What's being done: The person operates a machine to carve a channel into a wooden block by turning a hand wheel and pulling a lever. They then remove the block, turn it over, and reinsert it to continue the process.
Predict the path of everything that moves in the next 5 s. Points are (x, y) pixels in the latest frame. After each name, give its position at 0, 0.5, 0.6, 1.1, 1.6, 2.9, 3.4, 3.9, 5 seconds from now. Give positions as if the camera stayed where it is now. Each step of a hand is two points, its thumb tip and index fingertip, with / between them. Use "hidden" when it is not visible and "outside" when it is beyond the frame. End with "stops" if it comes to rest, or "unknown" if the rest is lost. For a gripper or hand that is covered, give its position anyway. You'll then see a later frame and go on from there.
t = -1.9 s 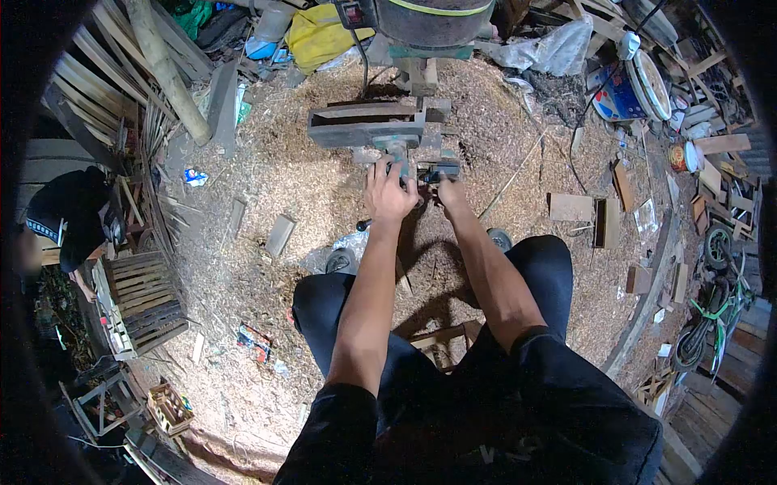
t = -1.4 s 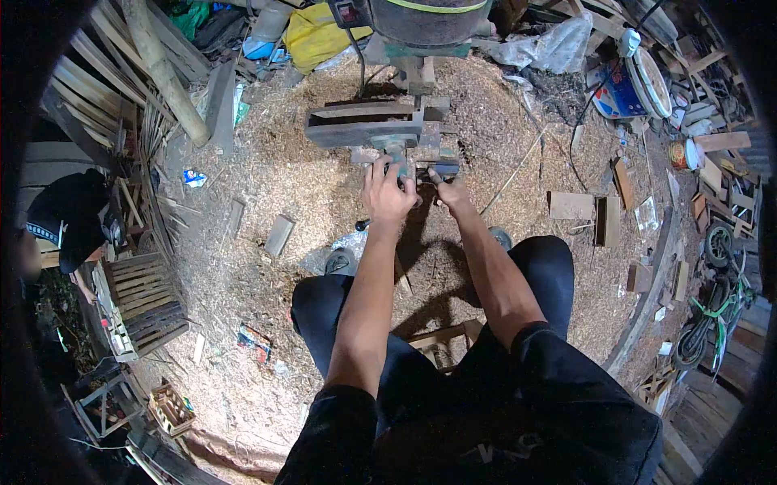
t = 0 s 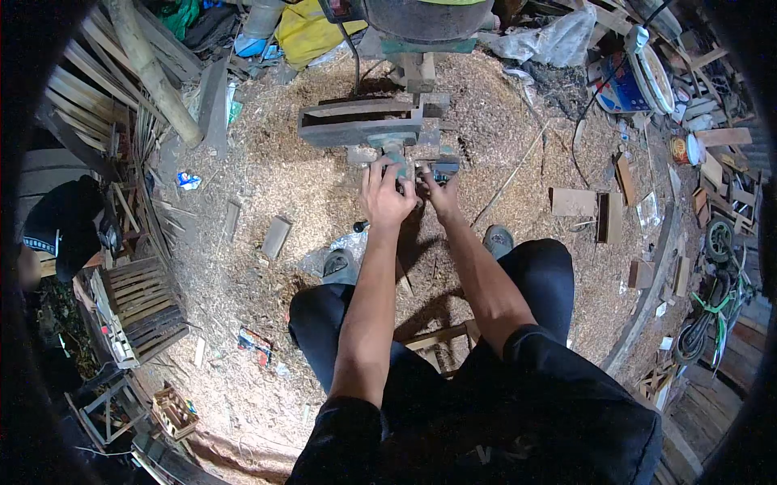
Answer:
left hand: (402, 180)/(400, 167) (400, 179)/(399, 167) (400, 179)/(399, 167) (401, 179)/(400, 167) (371, 153)/(367, 151) (398, 166)/(394, 158) stops
right hand: (423, 171)/(429, 173) (440, 168)/(424, 176) (438, 168)/(423, 175) (433, 170)/(419, 174) (445, 170)/(423, 180) (468, 162)/(454, 163) (475, 168)/(458, 169) (445, 170)/(430, 178) (437, 168)/(429, 175)

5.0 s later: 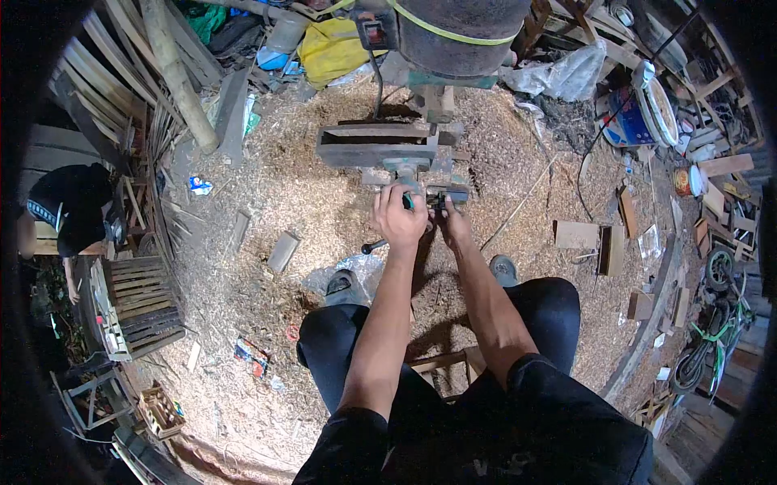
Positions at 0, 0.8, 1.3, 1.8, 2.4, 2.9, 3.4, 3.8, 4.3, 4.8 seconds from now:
metal hand wheel: (406, 205) (407, 225) stops
long teal lever with black grip: hidden hidden hidden hidden hidden outside outside outside (567, 23) (564, 130)
metal lever with black ball end: (374, 245) (381, 243) (383, 242) (383, 242) (382, 259) stops
machine head with grey motor: (456, 36) (456, 36) (456, 36) (456, 36) (456, 36) (456, 36) (456, 36) (456, 36) outside (479, 8)
left hand: (411, 195)/(408, 189) (362, 199)/(367, 199) (370, 241)/(366, 245) (371, 244)/(367, 239) (374, 209)/(359, 200) (356, 36)/(351, 6) unknown
right hand: (448, 197)/(439, 203) (449, 198)/(441, 211) (445, 201)/(437, 214) (447, 204)/(444, 213) (466, 180)/(467, 182) outside unknown

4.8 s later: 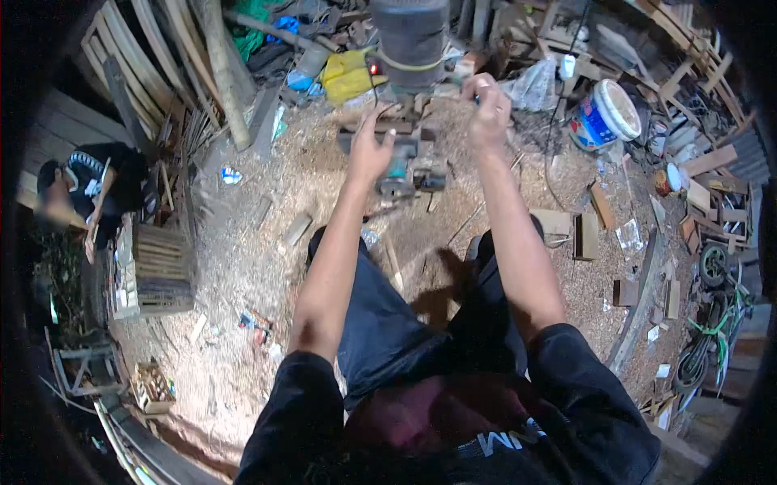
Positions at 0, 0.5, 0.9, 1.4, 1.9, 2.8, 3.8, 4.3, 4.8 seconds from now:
long teal lever with black grip: (465, 90) (456, 100) (457, 122) (451, 142) (450, 142) (465, 26) (465, 26) (464, 32) (463, 47)
machine head with grey motor: (410, 39) (412, 39) (417, 49) (420, 67) (415, 56) (412, 38) (412, 38) (412, 38) (411, 30)
left hand: (393, 132)/(377, 106) (390, 167)/(380, 152) (396, 186)/(390, 177) (395, 184)/(391, 174) (395, 189)/(389, 175) (366, 216)/(360, 213) (358, 137)/(357, 137) (384, 59)/(378, 47) (377, 132)/(375, 120)
right hand: (486, 77)/(470, 94) (454, 117)/(458, 137) (452, 162)/(462, 154) (442, 191)/(457, 174) (443, 188)/(455, 171) (425, 177)/(434, 178) (481, 0)/(492, 4) outside outside/(466, 15)

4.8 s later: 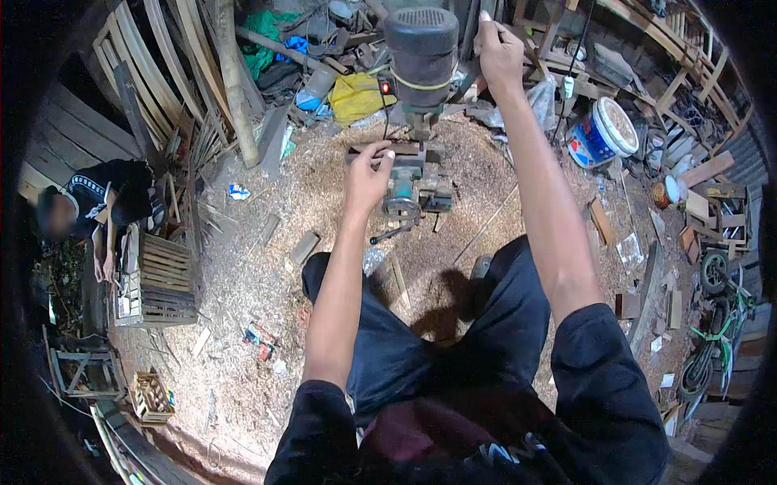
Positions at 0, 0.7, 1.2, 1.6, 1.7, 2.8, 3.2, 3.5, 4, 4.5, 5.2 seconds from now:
long teal lever with black grip: (471, 73) (480, 101) (468, 117) (462, 156) (461, 160) (461, 131) (480, 43) hidden hidden hidden hidden
machine head with grey motor: (422, 56) (422, 60) (423, 68) (426, 80) (427, 82) (420, 66) (419, 50) (418, 72) stops
left hand: (392, 153)/(389, 142) (418, 205)/(417, 192) (401, 215)/(396, 195) (396, 211)/(392, 196) (397, 210)/(394, 195) (404, 229)/(389, 198) (399, 232)/(380, 205) (394, 240)/(383, 223) (388, 245)/(374, 239) (379, 240)/(371, 244) (382, 227)/(380, 229)
right hand: (481, 20)/(476, 44) (477, 60)/(473, 103) (461, 132)/(475, 137) (455, 200)/(465, 193) (454, 204)/(465, 198) (461, 165)/(465, 175) (476, 86)/(486, 69) (441, 214)/(449, 212) (426, 221)/(432, 222) (422, 220)/(427, 219) (424, 224)/(433, 222)

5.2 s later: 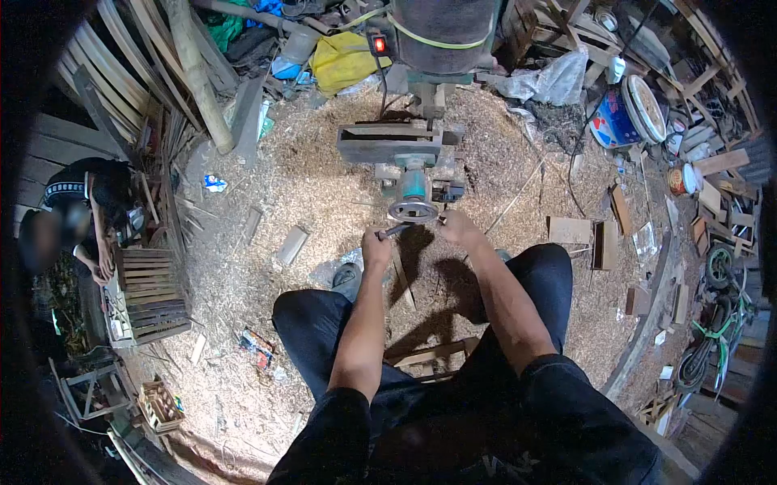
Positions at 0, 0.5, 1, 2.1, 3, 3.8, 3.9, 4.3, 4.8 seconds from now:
hollowed wooden block: (390, 145) (390, 145) (390, 145) (390, 145) (390, 145) (398, 147) (398, 146) (471, 153) (581, 211)
metal lever with black ball end: (391, 230) (407, 235) stops
left hand: (380, 230)/(378, 231) (416, 238)/(408, 230) (394, 172)/(374, 141) (402, 193)/(406, 208) (388, 192)/(387, 200) (355, 142)/(343, 149) (358, 141)/(346, 146) (423, 150)/(419, 147) (506, 190)/(493, 173)
right hand: (432, 227)/(443, 221) (450, 225)/(453, 218) (452, 192)/(453, 174) (426, 193)/(435, 198) (458, 202)/(474, 196) (440, 139)/(452, 146) (442, 140)/(454, 147) (509, 144)/(519, 152) (586, 164)/(584, 147)

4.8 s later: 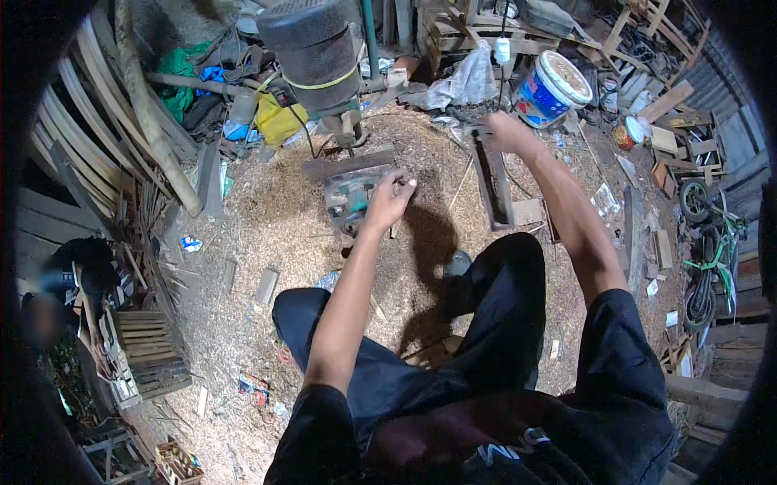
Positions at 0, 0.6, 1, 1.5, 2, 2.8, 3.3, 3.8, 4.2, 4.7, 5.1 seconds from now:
hollowed wooden block: (493, 182) (356, 210) (343, 225) (362, 212) (359, 228) (388, 240) (420, 220) (433, 206) (408, 227) (390, 237) (378, 232)
left hand: (411, 183)/(402, 174) (332, 227)/(327, 191) (308, 242)/(342, 193) (307, 218)/(347, 188) (318, 239)/(350, 215) (338, 227)/(362, 216) (379, 234)/(402, 237) (359, 216)/(373, 218) (356, 211)/(377, 210) (357, 213)/(353, 207) (352, 221)/(347, 225)
right hand: (485, 140)/(480, 127) (373, 213)/(374, 158) (379, 265)/(374, 202) (385, 253)/(393, 224) (383, 269)/(406, 219) (398, 239)/(409, 214) (442, 200)/(422, 204) (442, 192)/(406, 200) (422, 206)/(389, 218) (404, 217)/(385, 229) (407, 271)/(421, 223)

